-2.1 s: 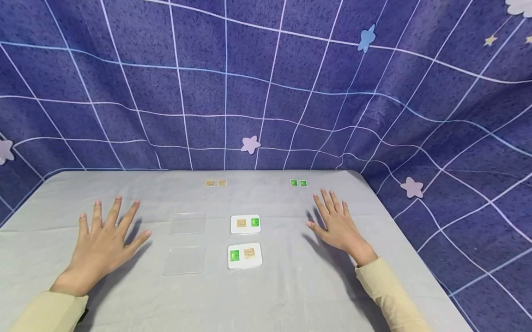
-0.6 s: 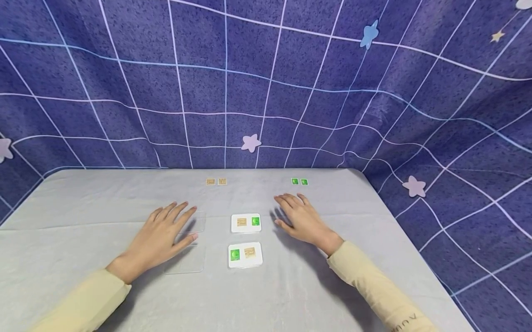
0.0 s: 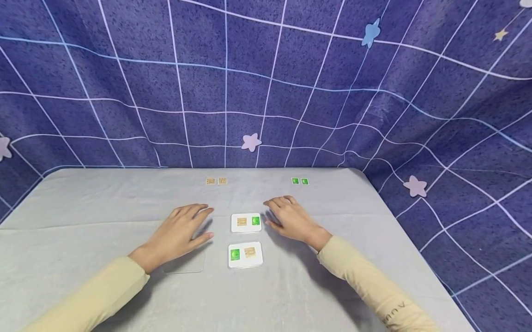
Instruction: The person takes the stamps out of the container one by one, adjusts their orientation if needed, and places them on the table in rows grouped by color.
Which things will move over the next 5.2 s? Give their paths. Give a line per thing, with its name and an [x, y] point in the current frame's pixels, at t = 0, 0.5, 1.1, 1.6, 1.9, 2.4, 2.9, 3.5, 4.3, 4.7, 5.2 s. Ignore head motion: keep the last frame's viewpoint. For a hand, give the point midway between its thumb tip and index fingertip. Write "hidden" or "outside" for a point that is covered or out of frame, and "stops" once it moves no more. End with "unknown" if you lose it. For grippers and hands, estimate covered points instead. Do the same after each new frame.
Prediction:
green stamp: [256, 220] [256, 220] [256, 220] [256, 220] [256, 220] [255, 220] [255, 220] [254, 220] [255, 219] [258, 212] [270, 197]
left hand: [207, 222] [219, 221] [225, 222] [229, 222] stops
right hand: [260, 212] [254, 217] [250, 220] [250, 219] [250, 219] [249, 220] [250, 222] [249, 221] [251, 215] [255, 208] [266, 194]

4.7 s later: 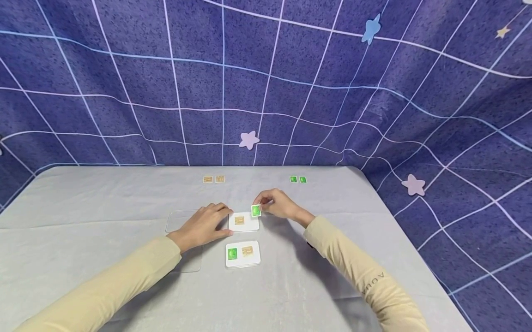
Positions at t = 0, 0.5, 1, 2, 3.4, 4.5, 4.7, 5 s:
green stamp: [256, 211] [267, 196] [278, 185] [283, 178] stops
right hand: [252, 207] [264, 193] [274, 183] [279, 176] [281, 173] [268, 192] [262, 198] [255, 205]

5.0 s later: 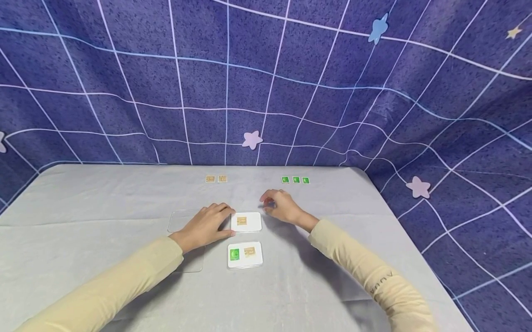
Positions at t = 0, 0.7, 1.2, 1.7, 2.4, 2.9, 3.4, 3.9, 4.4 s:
right hand: [258, 205] [244, 216] [239, 217] stops

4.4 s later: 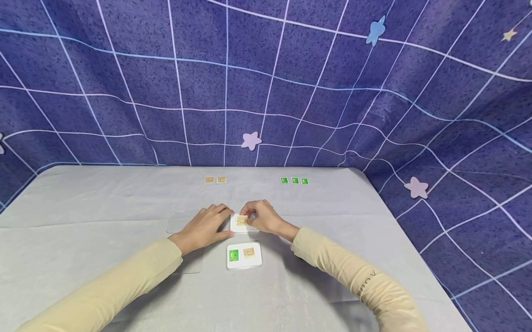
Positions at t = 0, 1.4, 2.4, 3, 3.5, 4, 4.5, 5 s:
tan stamp: [242, 220] [245, 196] [244, 179] [241, 179] [236, 178] stops
right hand: [239, 219] [242, 194] [242, 177] [237, 176] [233, 175] stops

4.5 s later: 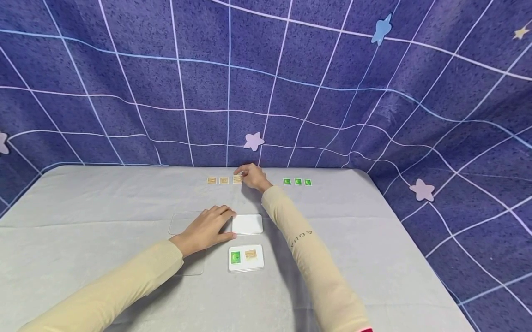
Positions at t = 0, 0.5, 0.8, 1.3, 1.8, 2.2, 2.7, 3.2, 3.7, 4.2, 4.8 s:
left hand: [231, 225] [231, 225] [230, 225] [231, 225] [229, 225] [227, 225] [228, 237] [230, 251] [232, 256] stops
right hand: [234, 176] [234, 177] [234, 176] [237, 176] [240, 185] [244, 195] [250, 212] [251, 232] [251, 248] [248, 253] [247, 255]

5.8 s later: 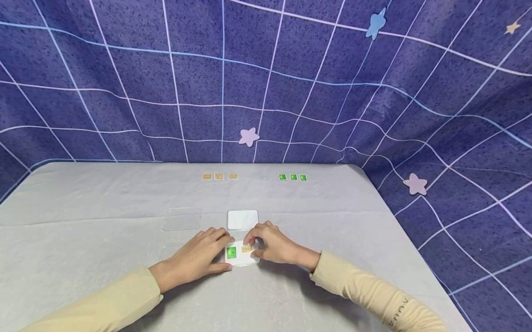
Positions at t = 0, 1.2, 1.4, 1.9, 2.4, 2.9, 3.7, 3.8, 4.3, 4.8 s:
tan stamp: [247, 248] [247, 249] [247, 250] [248, 248] [247, 244] [248, 222] [249, 196] [248, 193] [249, 182] [250, 177]
right hand: [243, 251] [244, 249] [244, 247] [243, 245] [245, 239] [246, 218] [246, 193] [246, 190] [247, 179] [247, 174]

